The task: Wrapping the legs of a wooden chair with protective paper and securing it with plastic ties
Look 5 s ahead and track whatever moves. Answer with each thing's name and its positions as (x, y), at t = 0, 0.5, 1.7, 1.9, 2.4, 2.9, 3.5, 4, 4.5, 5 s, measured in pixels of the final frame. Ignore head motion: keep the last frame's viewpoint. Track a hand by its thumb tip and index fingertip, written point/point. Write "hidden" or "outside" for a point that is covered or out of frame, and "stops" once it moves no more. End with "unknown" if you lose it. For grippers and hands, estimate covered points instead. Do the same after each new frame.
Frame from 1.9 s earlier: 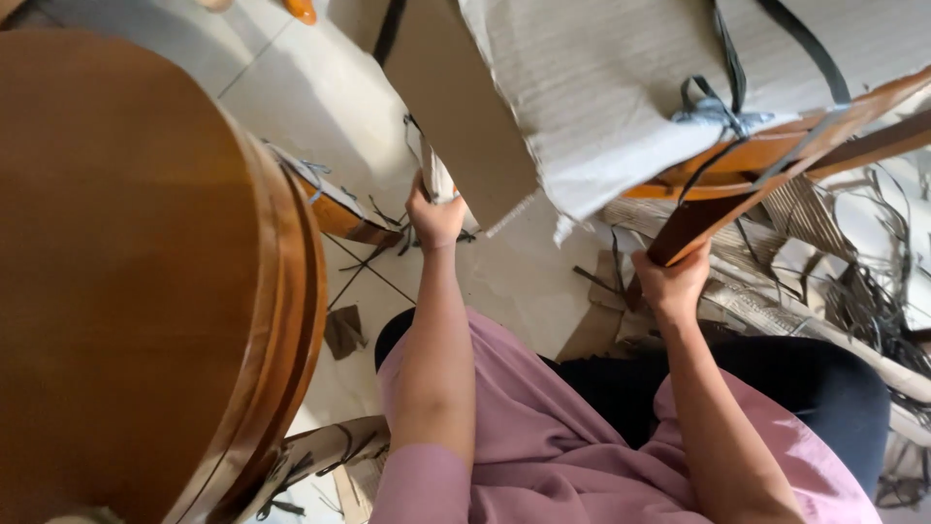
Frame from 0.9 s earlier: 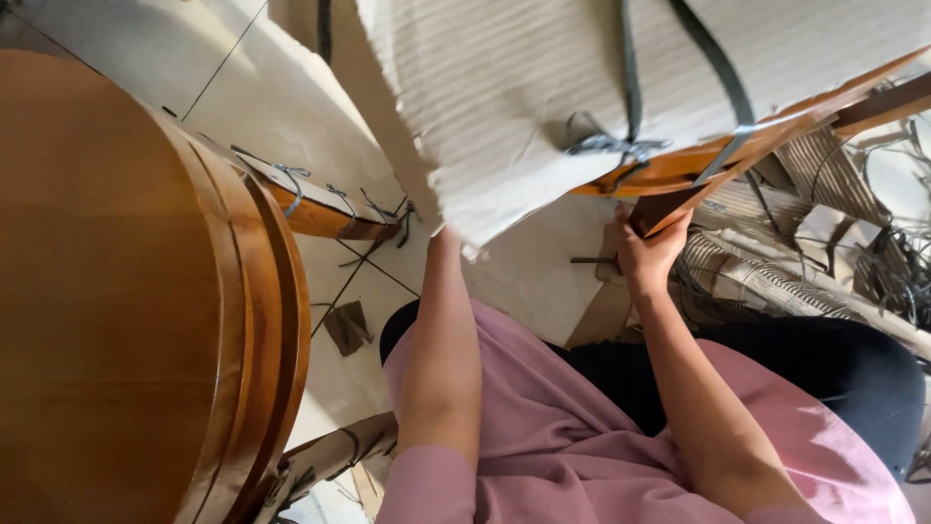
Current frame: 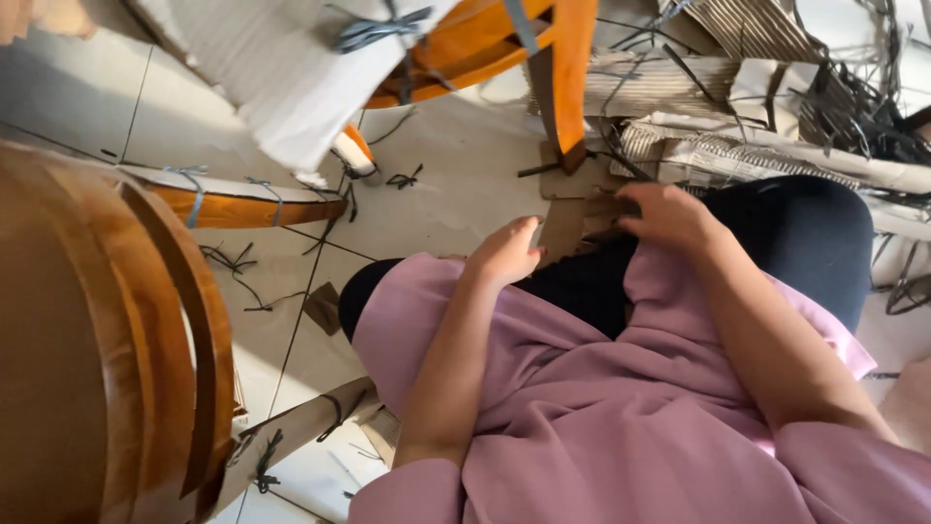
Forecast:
corrugated paper strip: (720, 153) (720, 153) (717, 161) (717, 158) (708, 163) (570, 215) (626, 145) (597, 99) (581, 95) (566, 99)
left hand: (539, 251)/(538, 221) (558, 224)/(562, 206) (578, 212)/(586, 189) (586, 208)/(586, 179) (586, 195)/(578, 188) (473, 211)/(460, 169) (586, 170)/(553, 130) (552, 97)/(546, 82) (522, 105)/(511, 104) (586, 113)/(544, 60)
right hand: (616, 219)/(618, 194) (604, 152)/(614, 128) (653, 137)/(647, 132) (646, 124)/(654, 107) (609, 176)/(610, 164) (667, 128)/(683, 96) (613, 149)/(643, 96) (605, 62)/(627, 56) (603, 68)/(614, 71) (574, 83)/(560, 92)

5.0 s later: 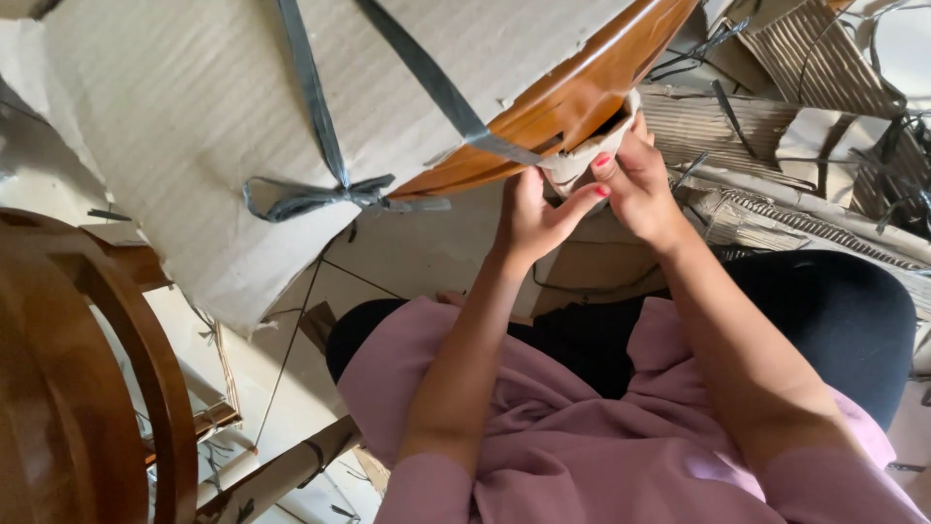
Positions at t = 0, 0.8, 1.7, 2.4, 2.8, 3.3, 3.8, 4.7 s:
corrugated paper strip: (585, 163) (537, 224) (545, 238) (538, 230) (535, 227) (525, 230) (535, 212) (536, 223)
dark grey plastic tie: (684, 175) (684, 175) (671, 204) (571, 226) (496, 239) (416, 293) (509, 288) (533, 311)
left hand: (606, 186)/(562, 121) (551, 228)/(550, 205) (549, 238)/(534, 202) (560, 240)/(550, 206) (511, 209)/(523, 188) (420, 254)/(442, 251) (525, 306)/(523, 304) (526, 293)/(538, 300)
right hand: (594, 154)/(578, 155) (531, 235)/(532, 204) (673, 226)/(668, 220) (554, 230)/(538, 208) (480, 261)/(507, 217) (478, 232)/(511, 195) (504, 225)/(538, 187) (537, 338)/(525, 320)

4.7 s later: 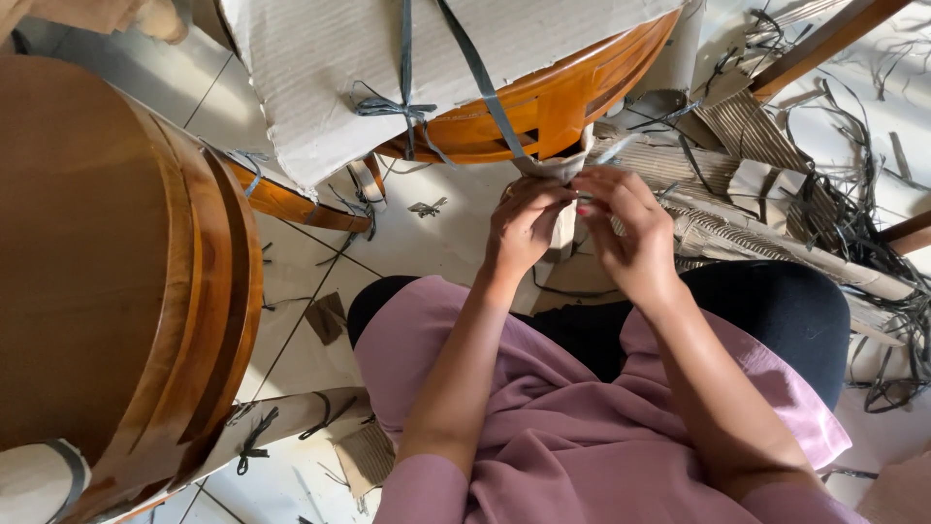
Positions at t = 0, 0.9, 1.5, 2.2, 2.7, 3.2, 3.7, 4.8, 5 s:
dark grey plastic tie: (576, 189) (549, 187) (553, 202) (534, 196) (532, 186) (531, 189) (544, 195) (521, 185) (524, 187)
left hand: (565, 195)/(575, 196) (535, 181)/(534, 166) (548, 212)/(546, 210) (487, 173)/(487, 177) (480, 162)/(466, 154) (517, 191)/(528, 187) (551, 195)/(542, 190) (524, 201)/(513, 196) (522, 204)/(506, 186)
right hand: (580, 203)/(572, 188) (565, 192)/(561, 192) (561, 205)/(560, 202) (539, 229)/(545, 235) (555, 204)/(562, 203) (553, 203)/(559, 200) (555, 239)/(551, 236) (561, 194)/(538, 192) (555, 192)/(543, 194)

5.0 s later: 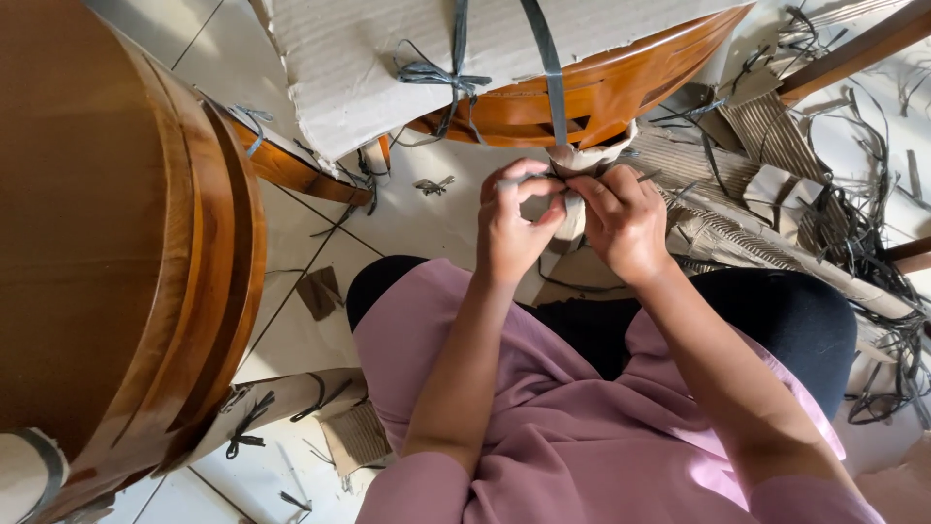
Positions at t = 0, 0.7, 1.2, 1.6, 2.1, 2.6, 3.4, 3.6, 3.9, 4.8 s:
dark grey plastic tie: (582, 288) (582, 288) (582, 288) (582, 288) (582, 288) (567, 287) (627, 255) (635, 250) (615, 232) (582, 173)
left hand: (554, 193)/(541, 172) (557, 189)/(535, 169) (541, 191)/(526, 187) (530, 183)/(521, 189) (494, 198)/(480, 192) (542, 251)/(541, 239) (591, 268)/(598, 264) (617, 262)/(627, 255) (589, 266)/(584, 270) (513, 196)/(513, 192)
right hand: (590, 183)/(577, 184) (572, 192)/(570, 191) (572, 193)/(570, 188) (607, 176)/(596, 182) (634, 230)/(636, 215) (575, 286)/(579, 285) (656, 244)/(656, 224) (648, 233)/(646, 221) (659, 216)/(645, 213) (607, 165)/(599, 157)

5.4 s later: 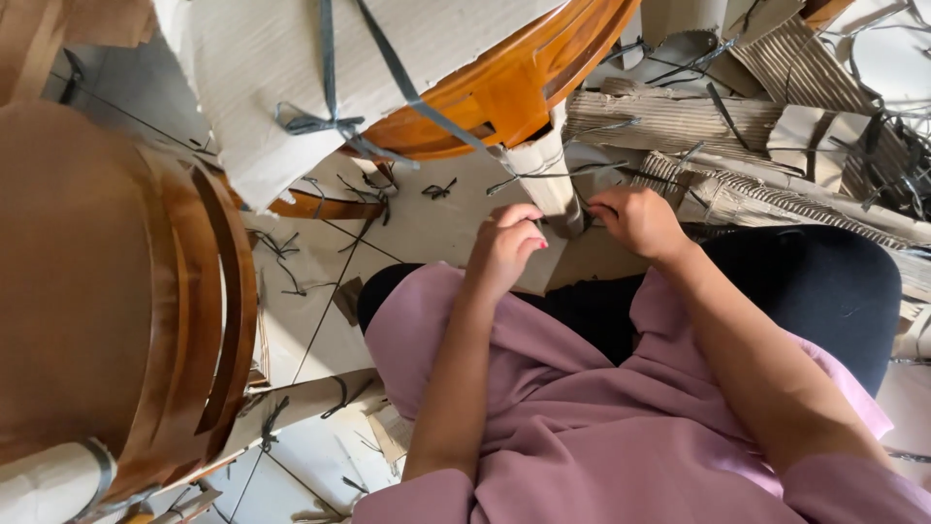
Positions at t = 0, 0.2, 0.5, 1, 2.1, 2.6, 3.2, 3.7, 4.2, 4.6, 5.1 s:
dark grey plastic tie: (567, 215) (569, 225) (574, 218) (562, 222) (558, 225) (552, 222) (558, 205) (567, 209) (564, 205) (562, 205) (554, 202)
left hand: (546, 239)/(539, 241) (555, 234)/(555, 237) (558, 228)/(576, 223) (551, 219)/(558, 216) (567, 236)/(559, 228) (528, 215)/(527, 222) (540, 214)/(538, 215) (561, 209)/(554, 207) (564, 208)/(570, 206) (554, 206)/(554, 207) (549, 203)/(544, 202)
right hand: (592, 209)/(590, 204) (580, 231)/(583, 233) (563, 244)/(564, 243) (569, 222)/(565, 219) (568, 227)/(565, 229) (567, 222)/(564, 215) (584, 191)/(585, 189) (586, 209)/(588, 205) (568, 202)/(563, 207) (576, 202)/(569, 201) (573, 209)/(557, 210)

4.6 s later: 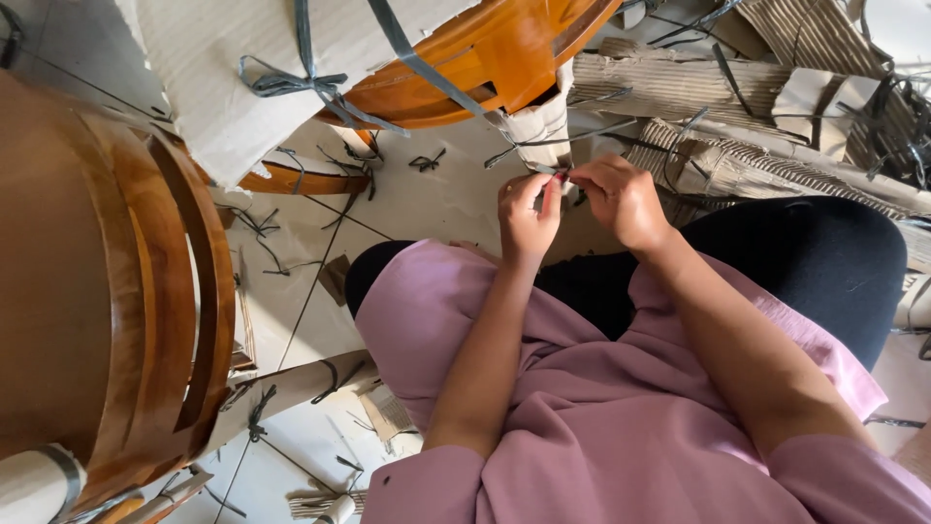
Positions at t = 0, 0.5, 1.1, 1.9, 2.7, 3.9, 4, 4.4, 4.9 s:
left hand: (553, 179)/(553, 180) (548, 176)/(543, 174) (558, 193)/(543, 171) (561, 187)/(539, 174) (556, 196)/(530, 195) (548, 183)/(537, 194) (549, 181)/(542, 189) (541, 178)/(526, 191) (581, 216)/(564, 210)
right hand: (578, 174)/(570, 173) (575, 182)/(558, 183) (572, 180)/(560, 180) (573, 183)/(571, 182) (560, 196)/(558, 188) (558, 168)/(562, 162) (562, 160)/(567, 155) (585, 167)/(585, 156) (650, 166)/(647, 156)

